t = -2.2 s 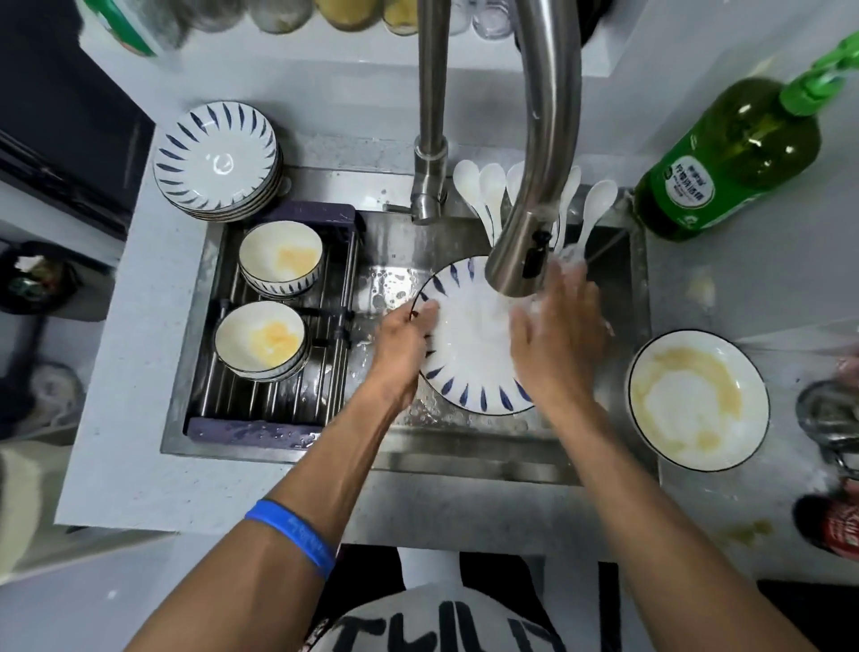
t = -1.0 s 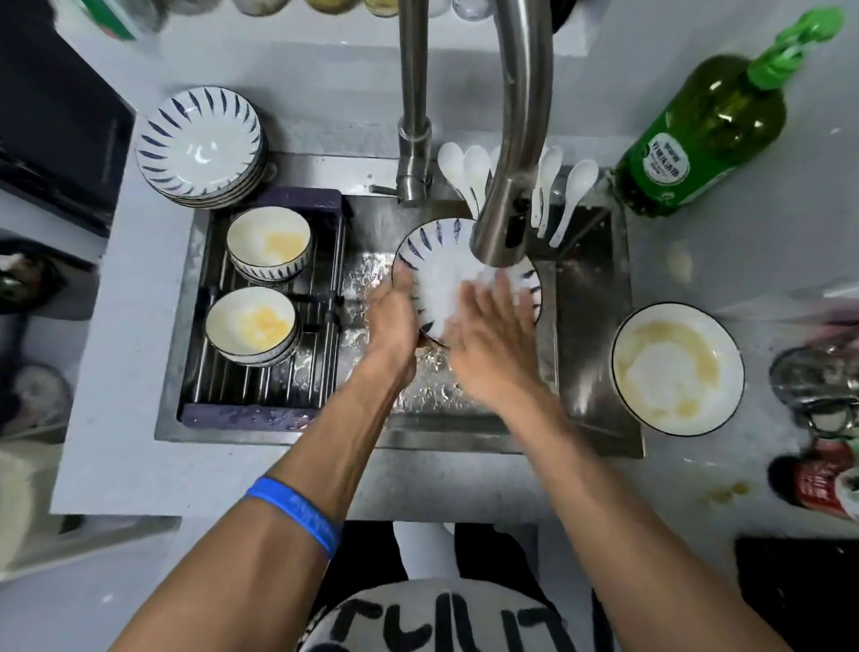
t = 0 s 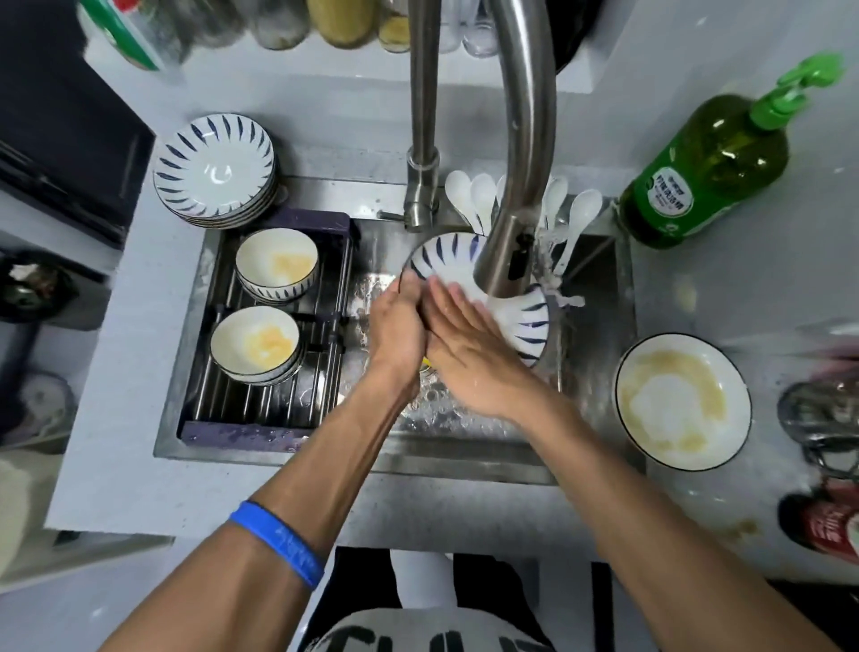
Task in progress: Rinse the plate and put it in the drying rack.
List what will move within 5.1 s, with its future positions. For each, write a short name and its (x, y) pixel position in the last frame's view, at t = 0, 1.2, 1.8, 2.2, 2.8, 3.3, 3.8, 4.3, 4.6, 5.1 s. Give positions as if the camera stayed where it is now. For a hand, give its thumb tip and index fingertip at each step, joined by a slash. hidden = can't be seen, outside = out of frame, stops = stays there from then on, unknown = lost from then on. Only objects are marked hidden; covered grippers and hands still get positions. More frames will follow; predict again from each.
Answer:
white plate with blue petal pattern: (475, 301) (481, 311) (462, 315) (482, 322) (500, 343) (479, 321) (441, 289) (284, 233) (194, 166) (217, 164)
left hand: (410, 265)/(441, 280) (428, 307)/(445, 319) (417, 331)/(423, 311) (424, 287)/(433, 302) (489, 271)/(496, 267) (429, 325)/(431, 317) (379, 293)/(376, 263) (208, 252)/(208, 243) (158, 205)/(158, 200) (167, 194)/(162, 187)
right hand: (434, 326)/(436, 276) (526, 320)/(519, 310) (499, 320)/(517, 287) (490, 333)/(488, 315) (513, 337)/(506, 320) (532, 323)/(533, 309) (480, 318)/(479, 306) (351, 238)/(342, 251) (274, 164)/(267, 178) (297, 180)/(295, 180)

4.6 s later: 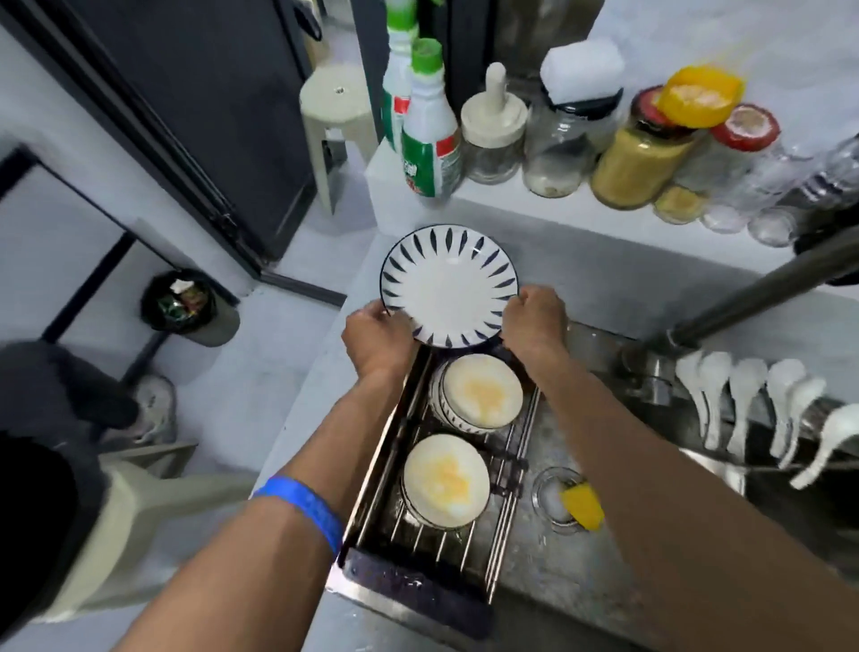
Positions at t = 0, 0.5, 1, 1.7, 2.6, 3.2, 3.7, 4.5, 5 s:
plain white plate with black rim: outside outside outside (833, 581) (694, 513) (696, 521) (688, 499) (726, 569) (705, 562)
left hand: (404, 317)/(411, 316) (418, 309)/(414, 300) (790, 612)/(826, 622) (820, 625)/(821, 622) (707, 579)/(675, 532) (767, 559)/(750, 551) (660, 552)/(664, 539) (683, 585)/(701, 580) (684, 590)/(701, 582)
right hand: (526, 299)/(513, 310) (545, 320)/(536, 315) outside outside outside/(844, 603) (812, 615)/(798, 618) (814, 578)/(823, 569) outside outside

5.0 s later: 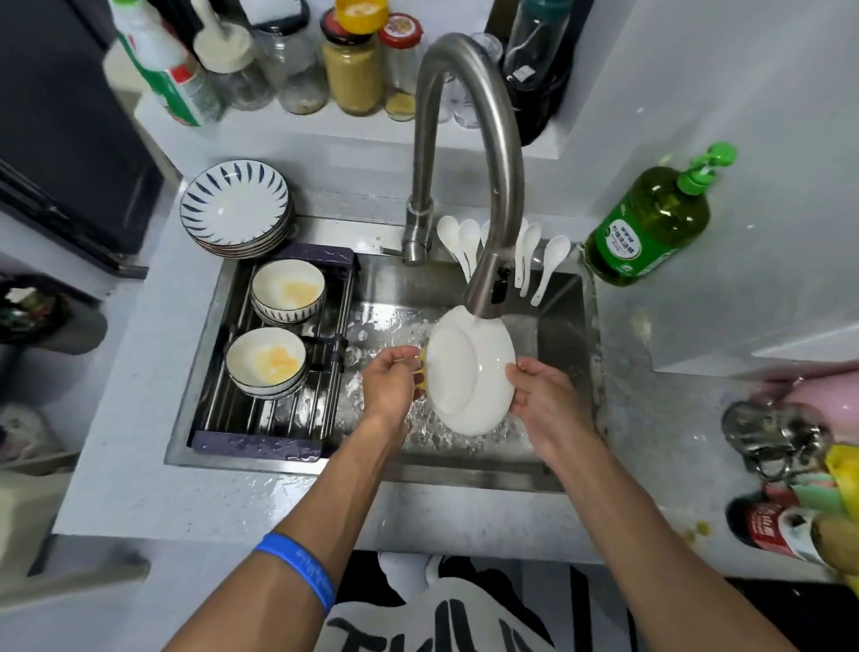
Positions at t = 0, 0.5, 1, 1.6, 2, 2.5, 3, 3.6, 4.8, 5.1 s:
plain white plate with black rim: (471, 370) (447, 334) (462, 331) (460, 332) (502, 326) (479, 346) (451, 330) (466, 323) (457, 352) (441, 339)
left hand: (413, 365)/(418, 355) (390, 376)/(398, 366) (401, 371)/(407, 362) (418, 329)/(417, 322) (452, 318)/(457, 313) (424, 320)/(436, 330) (401, 293)/(415, 299) (419, 299)/(410, 293) (412, 333)/(422, 338) (395, 338)/(393, 328)
right hand: (503, 370)/(498, 364) (481, 332)/(479, 325) (508, 338)/(503, 330) (459, 376)/(450, 360) (535, 339)/(538, 323) (513, 367)/(530, 341) (412, 326)/(427, 286) (511, 315)/(505, 306) (429, 351)/(434, 338) (460, 355)/(478, 316)

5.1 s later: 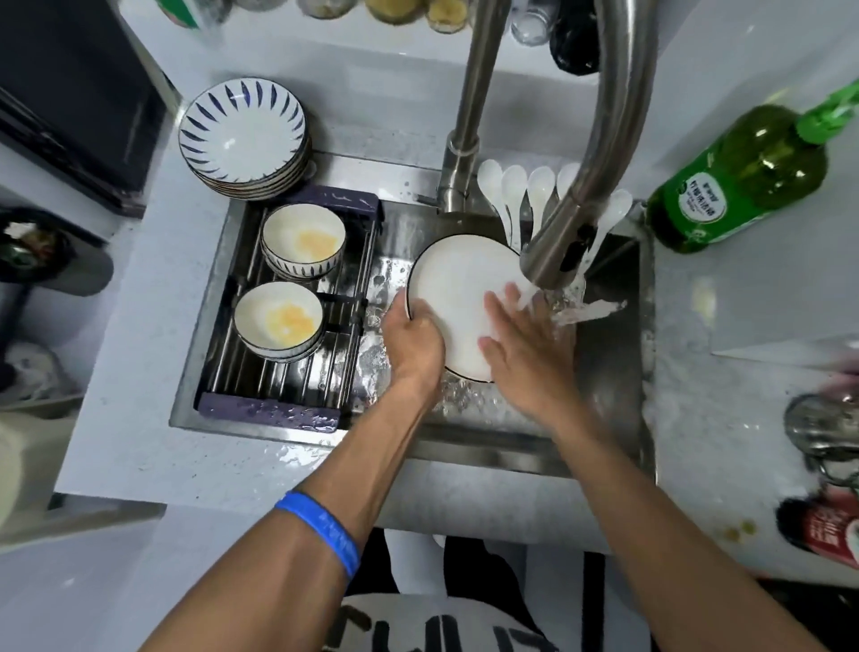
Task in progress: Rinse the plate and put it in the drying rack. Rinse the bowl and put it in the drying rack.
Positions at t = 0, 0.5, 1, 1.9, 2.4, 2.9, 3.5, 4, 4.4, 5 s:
plain white plate with black rim: (475, 308) (497, 295) (526, 317) (505, 293) (490, 293) (369, 258) (210, 118) (219, 116) stops
small white bowl with blue stripes: (303, 238) (303, 238) (303, 238) (303, 238) (303, 238) (303, 238) (303, 238) (348, 224) (527, 303) (503, 324)
left hand: (421, 305)/(418, 292) (446, 299)/(443, 293) (460, 292)/(468, 288) (458, 313)/(449, 299) (422, 300)/(424, 271) (303, 293)/(292, 239) (179, 173)/(175, 159) (203, 190)/(201, 180) (396, 303)/(411, 299) (452, 308)/(467, 306)
right hand: (496, 328)/(519, 282) (541, 310)/(533, 304) (477, 323)/(481, 288) (558, 315)/(555, 300) (520, 309)/(515, 306) (403, 286)/(410, 270) (316, 271)/(298, 242) (359, 273)/(357, 276) (513, 326)/(511, 325) (526, 331)/(520, 331)

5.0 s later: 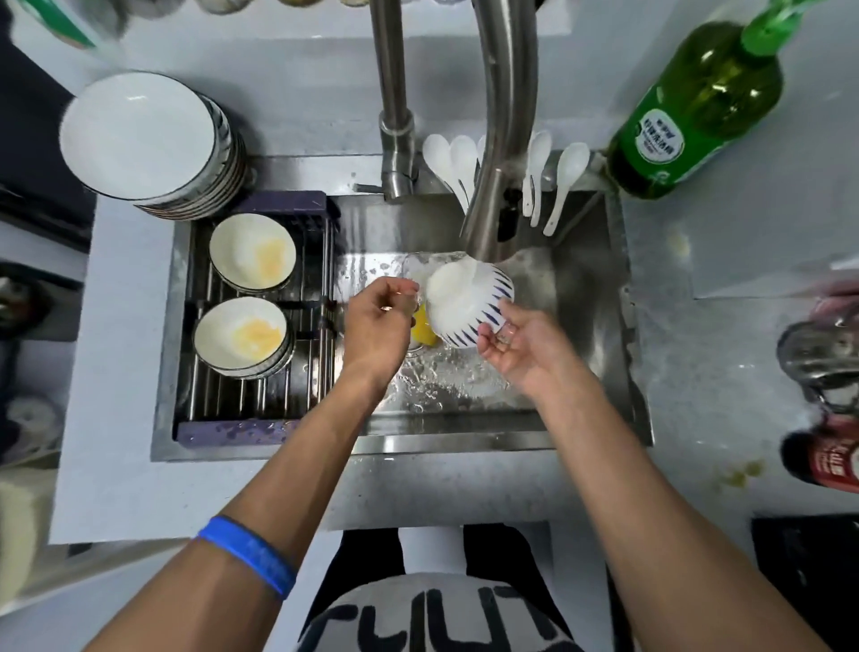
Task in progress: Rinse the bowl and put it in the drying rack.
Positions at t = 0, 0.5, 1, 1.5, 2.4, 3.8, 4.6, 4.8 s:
small white bowl with blue stripes: (468, 302) (462, 294) (455, 278) (472, 284) (483, 279) (445, 248) (452, 256) (467, 259)
left hand: (409, 295)/(423, 291) (385, 306)/(396, 295) (374, 322)/(386, 310) (432, 302)/(439, 286) (467, 258)/(448, 272) (417, 223)/(420, 224) (438, 212)/(432, 218) (454, 249)/(447, 226)
right hand: (491, 306)/(486, 308) (488, 300)/(481, 296) (469, 315)/(465, 311) (489, 294)/(479, 297) (477, 321)/(470, 313) (448, 326)/(428, 293) (449, 323)/(447, 319) (448, 323)/(440, 318)

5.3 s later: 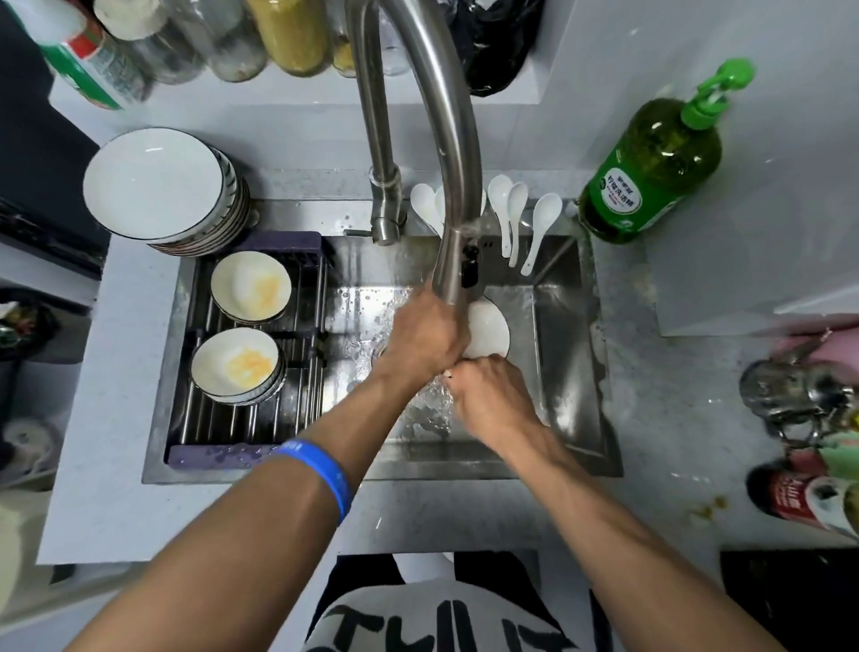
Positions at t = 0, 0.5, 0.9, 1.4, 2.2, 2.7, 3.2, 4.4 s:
small white bowl with blue stripes: (472, 331) (442, 332) (439, 324) (467, 309) (435, 308) (422, 298) (463, 304) (457, 309)
left hand: (435, 276)/(442, 282) (425, 284)/(445, 295) (443, 324)/(449, 312) (433, 304)/(429, 279) (413, 303)/(423, 305) (401, 281)/(411, 282) (497, 294)/(490, 290) (463, 370)/(457, 325)
right hand: (464, 382)/(453, 384) (443, 334)/(436, 320) (468, 299)/(445, 319) (488, 336)/(488, 285) (441, 355)/(433, 323) (421, 349)/(425, 337) (469, 326)/(461, 310) (484, 321)/(472, 272)

